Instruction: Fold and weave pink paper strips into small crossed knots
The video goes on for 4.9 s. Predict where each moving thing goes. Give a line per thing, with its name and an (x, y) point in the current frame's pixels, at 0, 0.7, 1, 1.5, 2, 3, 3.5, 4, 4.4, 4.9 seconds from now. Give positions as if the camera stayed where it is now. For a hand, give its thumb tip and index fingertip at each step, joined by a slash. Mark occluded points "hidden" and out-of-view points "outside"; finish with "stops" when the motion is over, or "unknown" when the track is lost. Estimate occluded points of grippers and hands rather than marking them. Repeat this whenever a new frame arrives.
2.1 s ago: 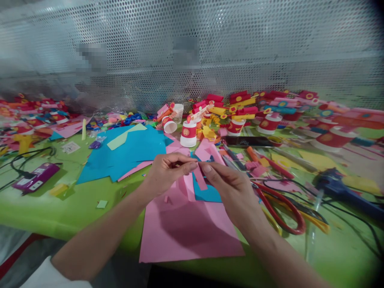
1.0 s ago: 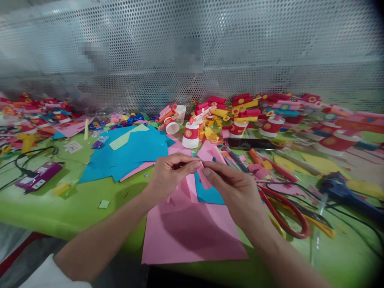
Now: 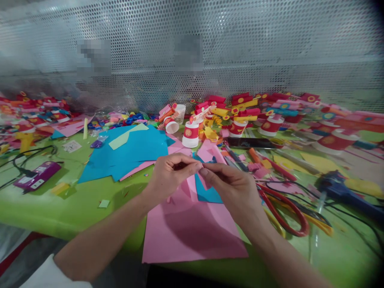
folded pink paper strip: (203, 175) (207, 175) (206, 176) (204, 177) (208, 180) (198, 160) (192, 158) (198, 156) (197, 156) (205, 163)
left hand: (203, 166)/(202, 165) (202, 162)/(205, 165) (204, 166)/(203, 168) (202, 167)/(202, 170) (206, 170)/(205, 169) (209, 167)/(212, 162) (201, 163)/(202, 166) (205, 167)/(203, 167) (204, 165)/(205, 166) (202, 167)/(209, 161)
right hand: (200, 169)/(198, 168) (203, 167)/(203, 169) (202, 168)/(201, 169) (201, 169)/(202, 166) (206, 167)/(205, 167) (209, 162)/(213, 159) (202, 164)/(203, 164) (204, 162)/(205, 165) (203, 163)/(204, 165) (204, 164)/(206, 168)

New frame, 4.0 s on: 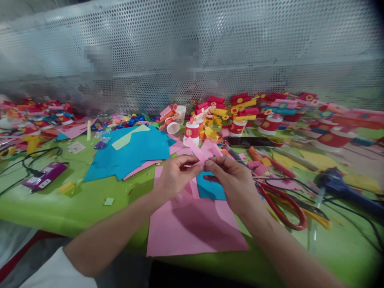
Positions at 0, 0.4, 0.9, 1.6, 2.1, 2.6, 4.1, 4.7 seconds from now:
folded pink paper strip: (199, 154) (198, 154) (205, 160) (210, 173) (208, 173) (207, 173) (202, 163) (204, 164)
left hand: (206, 165)/(203, 165) (204, 162)/(205, 164) (203, 164)/(209, 159) (204, 161)/(205, 160) (204, 162)/(204, 162) (203, 162)/(204, 160) (207, 166)/(204, 162) (204, 166)/(204, 157)

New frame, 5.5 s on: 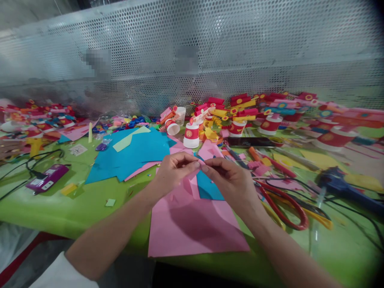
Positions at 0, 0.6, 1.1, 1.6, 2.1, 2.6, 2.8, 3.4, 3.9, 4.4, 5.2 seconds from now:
folded pink paper strip: (201, 164) (202, 167) (196, 174) (198, 179) (203, 167) (209, 161) (208, 160) (204, 158) (199, 160) (198, 158) (194, 165)
left hand: (203, 164)/(203, 163) (203, 165)/(206, 164) (201, 163)/(203, 166) (202, 168)/(208, 165) (198, 159)/(196, 160) (202, 160)/(198, 164) (204, 162)/(200, 162) (200, 158)/(196, 164) (203, 163)/(203, 164) (201, 160)/(202, 164) (194, 157)/(193, 162)
right hand: (202, 165)/(202, 165) (204, 167)/(203, 168) (202, 166)/(202, 168) (203, 168)/(202, 170) (212, 158)/(209, 158) (202, 162)/(202, 160) (202, 163)/(202, 164) (198, 165)/(202, 166) (203, 164)/(207, 167) (200, 164)/(203, 165) (200, 168)/(193, 162)

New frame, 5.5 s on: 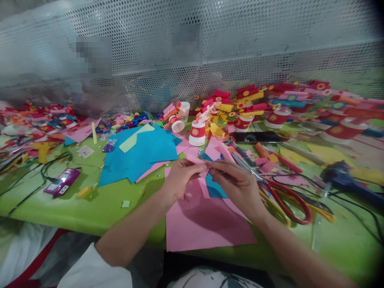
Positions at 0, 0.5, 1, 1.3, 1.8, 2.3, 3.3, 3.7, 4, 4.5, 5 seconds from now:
folded pink paper strip: (201, 162) (201, 162) (201, 164) (201, 164) (205, 164) (204, 163) (210, 162) (209, 163) (211, 162) (208, 162) (207, 167)
right hand: (212, 172)/(206, 165) (212, 167)/(211, 165) (213, 171)/(212, 171) stops

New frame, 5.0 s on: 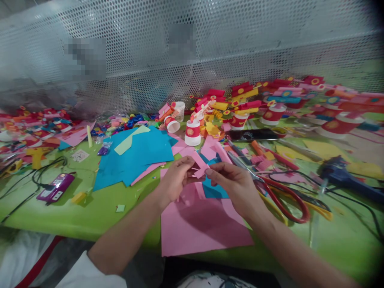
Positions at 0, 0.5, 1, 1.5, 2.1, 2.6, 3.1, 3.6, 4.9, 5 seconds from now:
folded pink paper strip: (201, 168) (201, 171) (209, 176) (208, 176) (208, 176) (205, 178) (202, 169) (202, 170) (207, 169) (206, 168)
left hand: (200, 160)/(201, 164) (204, 165)/(202, 167) (208, 164)/(209, 167) (208, 169)/(210, 167) (209, 173)/(207, 166) (207, 174)/(206, 168) (204, 169)/(205, 166) (205, 172)/(204, 167) (209, 171)/(208, 164) (210, 170)/(208, 165)
right hand: (205, 169)/(208, 173) (203, 170)/(207, 175) (206, 170)/(207, 173) (207, 170)/(205, 171) (207, 171)/(205, 171) (205, 173)/(203, 172) (204, 174)/(199, 170) (203, 174)/(198, 170) (208, 168)/(208, 172) (207, 168)/(208, 172)

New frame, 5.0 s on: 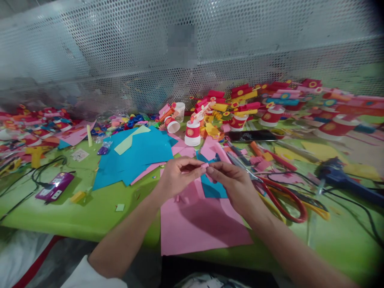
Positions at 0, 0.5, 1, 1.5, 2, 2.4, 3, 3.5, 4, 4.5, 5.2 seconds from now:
left hand: (209, 170)/(208, 165) (205, 168)/(205, 166) (206, 170)/(208, 169) (209, 171)/(207, 166) (208, 167)/(207, 163) (214, 168)/(211, 171) (212, 170)/(206, 173) (209, 168)/(205, 164) (210, 170)/(212, 165) (210, 169)/(209, 167) (208, 168)/(201, 163)

